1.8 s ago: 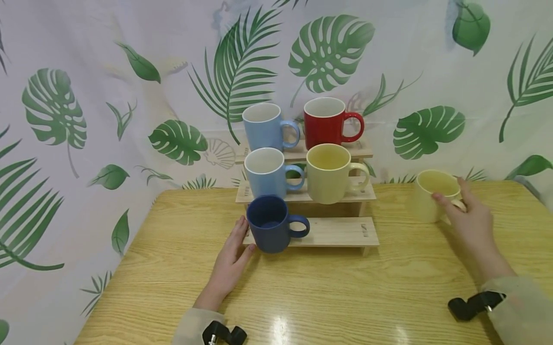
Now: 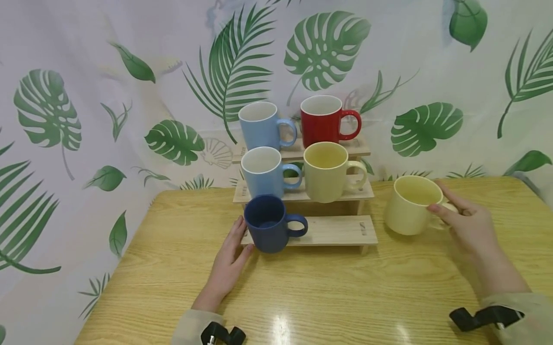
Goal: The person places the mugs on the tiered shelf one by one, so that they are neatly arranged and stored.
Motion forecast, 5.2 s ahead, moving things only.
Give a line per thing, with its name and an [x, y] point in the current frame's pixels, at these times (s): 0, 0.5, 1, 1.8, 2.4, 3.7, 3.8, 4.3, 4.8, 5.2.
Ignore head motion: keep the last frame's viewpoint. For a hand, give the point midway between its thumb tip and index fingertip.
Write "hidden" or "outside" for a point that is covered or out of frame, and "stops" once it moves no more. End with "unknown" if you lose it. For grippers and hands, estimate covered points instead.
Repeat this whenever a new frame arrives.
pale yellow mug: [413, 205] [403, 209] [374, 223] [337, 224] [334, 222] stops
right hand: [427, 192] [421, 194] [391, 205] [355, 207] stops

